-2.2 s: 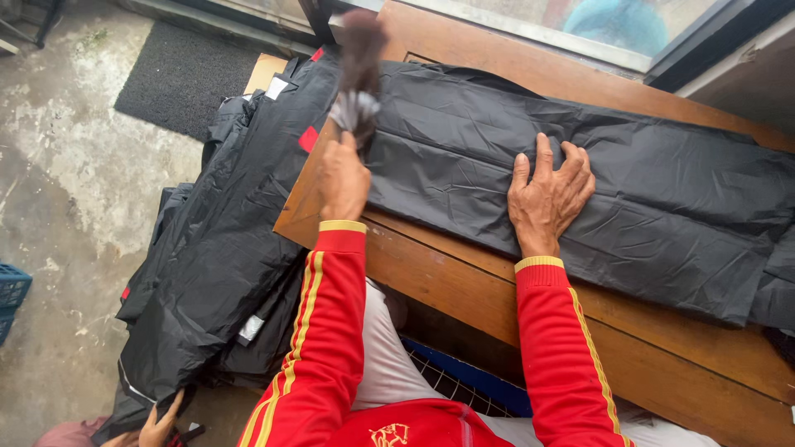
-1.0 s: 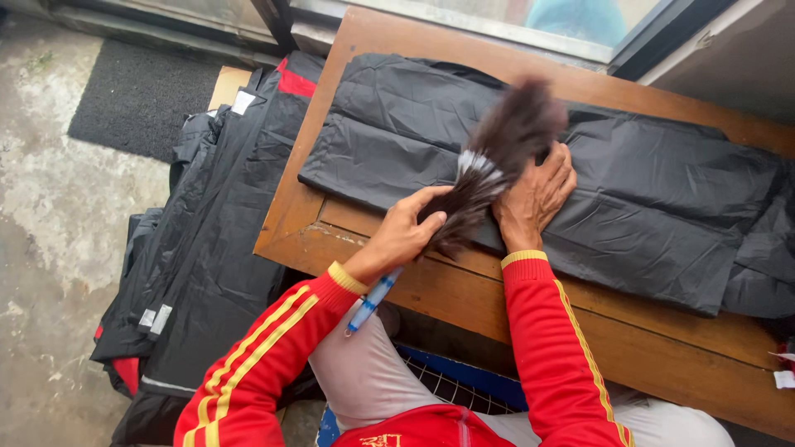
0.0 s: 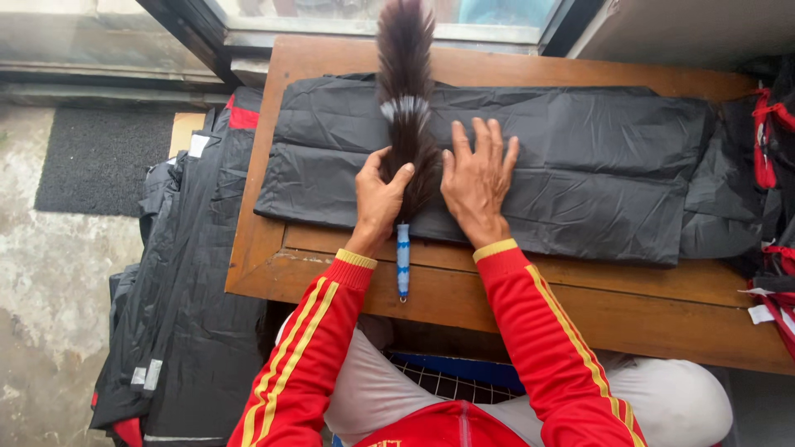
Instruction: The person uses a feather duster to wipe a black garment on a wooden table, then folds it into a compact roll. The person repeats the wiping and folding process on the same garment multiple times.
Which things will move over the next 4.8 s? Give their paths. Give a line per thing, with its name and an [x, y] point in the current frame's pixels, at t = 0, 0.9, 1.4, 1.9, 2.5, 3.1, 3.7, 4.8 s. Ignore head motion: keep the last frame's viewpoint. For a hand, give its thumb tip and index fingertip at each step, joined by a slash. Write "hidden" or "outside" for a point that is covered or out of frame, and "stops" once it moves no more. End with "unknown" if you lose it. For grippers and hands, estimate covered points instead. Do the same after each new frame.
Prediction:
brown feather duster with blue handle: [405, 122] [387, 172] [525, 159] [683, 167] [614, 192] [644, 159] [524, 112] [533, 241]
folded black garment with red patch: [503, 168] [503, 168] [503, 168] [503, 168] [503, 168] [503, 168] [511, 243] [477, 163]
left hand: [411, 164]/[396, 146] [390, 156]/[388, 132] [452, 155]/[448, 117] [492, 159]/[483, 121] [489, 156]/[482, 121] [515, 136]/[497, 70] [476, 167]/[479, 145] [385, 210]/[387, 218]
right hand: [446, 153]/[455, 125] [416, 244]/[409, 210] [530, 251]/[531, 207] [649, 256]/[658, 218] [614, 280]/[619, 242] [636, 247]/[648, 232] [549, 182]/[579, 145] [573, 255]/[581, 251]

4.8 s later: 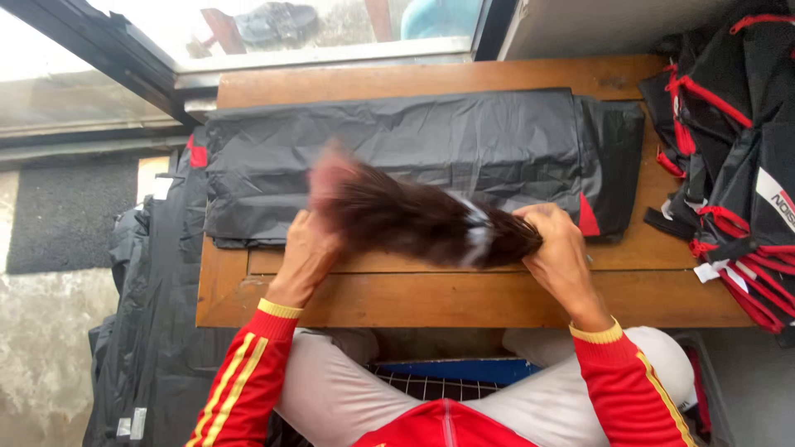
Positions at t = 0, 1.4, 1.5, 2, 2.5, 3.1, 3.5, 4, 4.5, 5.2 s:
brown feather duster with blue handle: [477, 233] [598, 146] [542, 158] [557, 155] [593, 137] [577, 165] [507, 201] [501, 198] [453, 180] [410, 193]
left hand: [336, 224]/[338, 231] [458, 187]/[445, 148] [484, 174]/[478, 136] [514, 162]/[512, 126] [509, 163]/[506, 126] [508, 166]/[503, 131] [493, 170]/[496, 139] [494, 177]/[487, 155] [374, 141]/[368, 112] [360, 150]/[359, 139]
right hand: [516, 242]/[521, 236] [591, 223]/[593, 182] [554, 236]/[547, 190] [562, 232]/[570, 188] [597, 213]/[606, 176] [581, 227]/[578, 197] [531, 269]/[522, 230] [525, 270]/[519, 231] [470, 258]/[469, 216] [444, 252]/[434, 219]

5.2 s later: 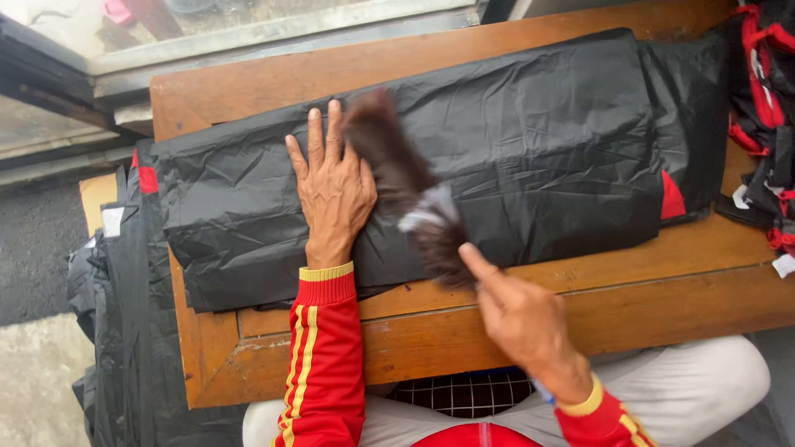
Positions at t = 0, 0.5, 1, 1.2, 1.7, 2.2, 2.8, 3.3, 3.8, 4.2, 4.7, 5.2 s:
brown feather duster with blue handle: [431, 217] [477, 199] [495, 146] [427, 165] [350, 204] [347, 227] [348, 241] [175, 284] [307, 230] [176, 244] [177, 254] [250, 231]
left hand: [358, 166]/[353, 149] [371, 152]/[357, 112] [363, 156]/[345, 120] [356, 158]/[345, 132] [350, 155]/[318, 129] [394, 278]/[344, 245] [383, 347]/[355, 306] [237, 360]/[239, 368] [317, 323]/[306, 343] [242, 352]/[244, 361] [234, 339]/[231, 359] [268, 327]/[262, 347]
right hand: [486, 290]/[468, 249] [523, 287]/[510, 249] [508, 250]/[511, 207] [462, 250]/[455, 211] [371, 292]/[361, 247] [373, 146]/[385, 107] [364, 178]/[342, 129] [319, 167]/[337, 126] [344, 160]/[341, 121] [331, 158]/[336, 120] [333, 160]/[336, 120] [337, 161]/[338, 121]

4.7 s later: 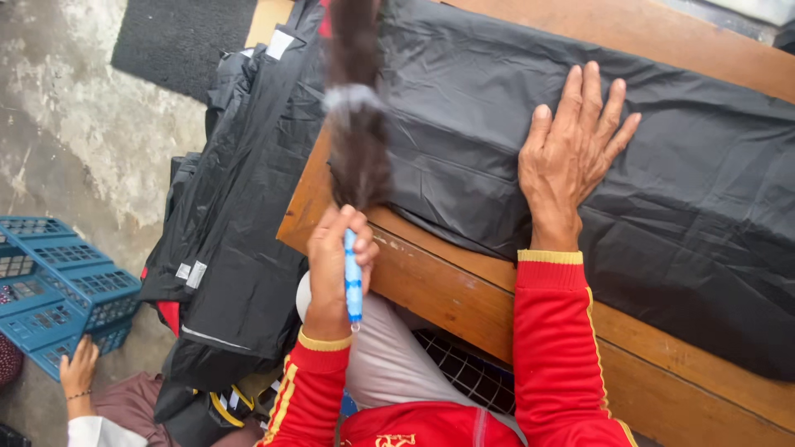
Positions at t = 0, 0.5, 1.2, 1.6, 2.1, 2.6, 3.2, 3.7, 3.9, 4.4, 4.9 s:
brown feather duster with blue handle: [355, 109] [424, 127] [325, 118] [488, 168] [498, 147] [396, 105] [496, 66] [511, 180] [591, 198] [713, 234] outside
left hand: [353, 211]/[342, 226] [386, 221]/[371, 233] [329, 205]/[319, 219] [433, 260]/[425, 264] [430, 261]/[441, 224] [377, 237]/[375, 201] [450, 225]/[451, 180] [498, 103]/[516, 66] [527, 93]/[532, 49] [530, 99]/[539, 63] [595, 335]/[652, 290]
right hand: [544, 108]/[578, 70] [547, 112]/[578, 72] [548, 109]/[580, 72] [556, 112]/[586, 73] [554, 110]/[584, 72] [547, 111]/[585, 72] [512, 132]/[560, 66] [496, 227]/[515, 175] [583, 251]/[604, 193] [698, 290]/[721, 235] [688, 351]/outside

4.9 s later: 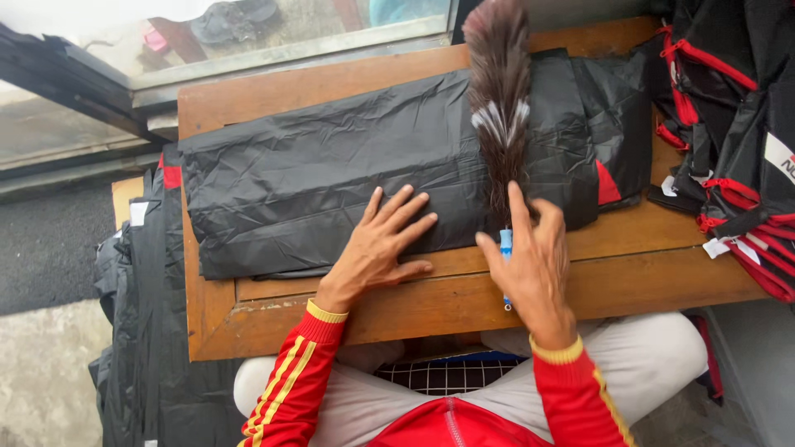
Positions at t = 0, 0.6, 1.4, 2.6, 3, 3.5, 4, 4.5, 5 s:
brown feather duster with blue handle: [502, 132] [560, 153] [458, 276] [681, 196] [667, 136] [434, 180] [471, 127] [425, 75] [440, 140]
folded black garment with red patch: [420, 164] [420, 164] [428, 157] [422, 160] [417, 166] [416, 159] [416, 159] [419, 158] [426, 199]
left hand: [436, 269]/[438, 217] [417, 242]/[423, 229] [402, 193]/[400, 193] [448, 253]/[444, 192] [445, 215]/[442, 209] [453, 235]/[444, 213] [463, 234]/[449, 184] [436, 207]/[410, 156] [434, 256]/[414, 200]
right hand: [482, 239]/[515, 185] [547, 280]/[558, 258] [557, 372]/[540, 336] [687, 333]/[697, 308] [633, 290]/[650, 262] [499, 271]/[492, 243] [521, 218]/[518, 189] [488, 145]/[488, 118] [492, 232]/[487, 201]

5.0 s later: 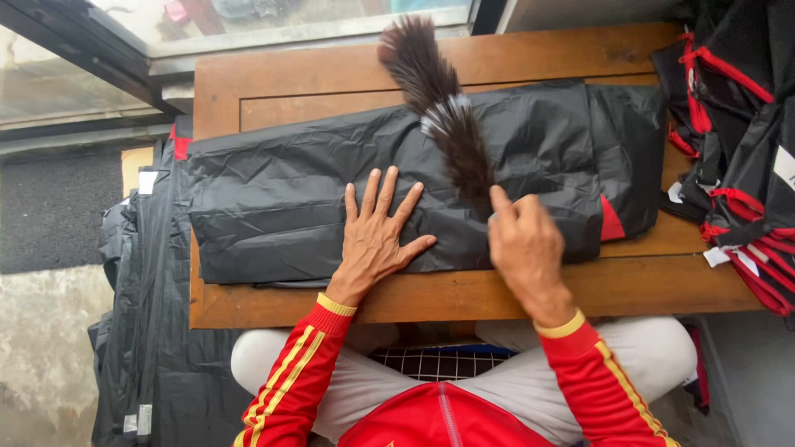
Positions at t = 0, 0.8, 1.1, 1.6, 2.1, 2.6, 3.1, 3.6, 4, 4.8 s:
brown feather duster with blue handle: [451, 127] [633, 158] [588, 163] [699, 146] [672, 161] stops
folded black garment with red patch: [432, 186] [423, 182] [423, 182] [423, 182] [419, 181] [420, 173] [408, 176] [394, 224] [418, 193] [420, 199]
left hand: [436, 241]/[420, 185] [536, 181]/[532, 134] [537, 181]/[526, 143] [470, 224]/[468, 169] [416, 284]/[417, 239] [402, 269]/[398, 227] [348, 240]/[353, 230] [188, 257]/[213, 240] [273, 161]/[294, 155] [347, 250]/[346, 216]
right hand: [494, 222]/[493, 191] [643, 266]/[646, 234] [616, 261]/[615, 231] [681, 241]/[711, 221] [532, 234]/[504, 219] [529, 207]/[513, 197] [558, 208]/[536, 196] [667, 249]/[663, 204] [573, 146]/[575, 132] [504, 257]/[507, 216]

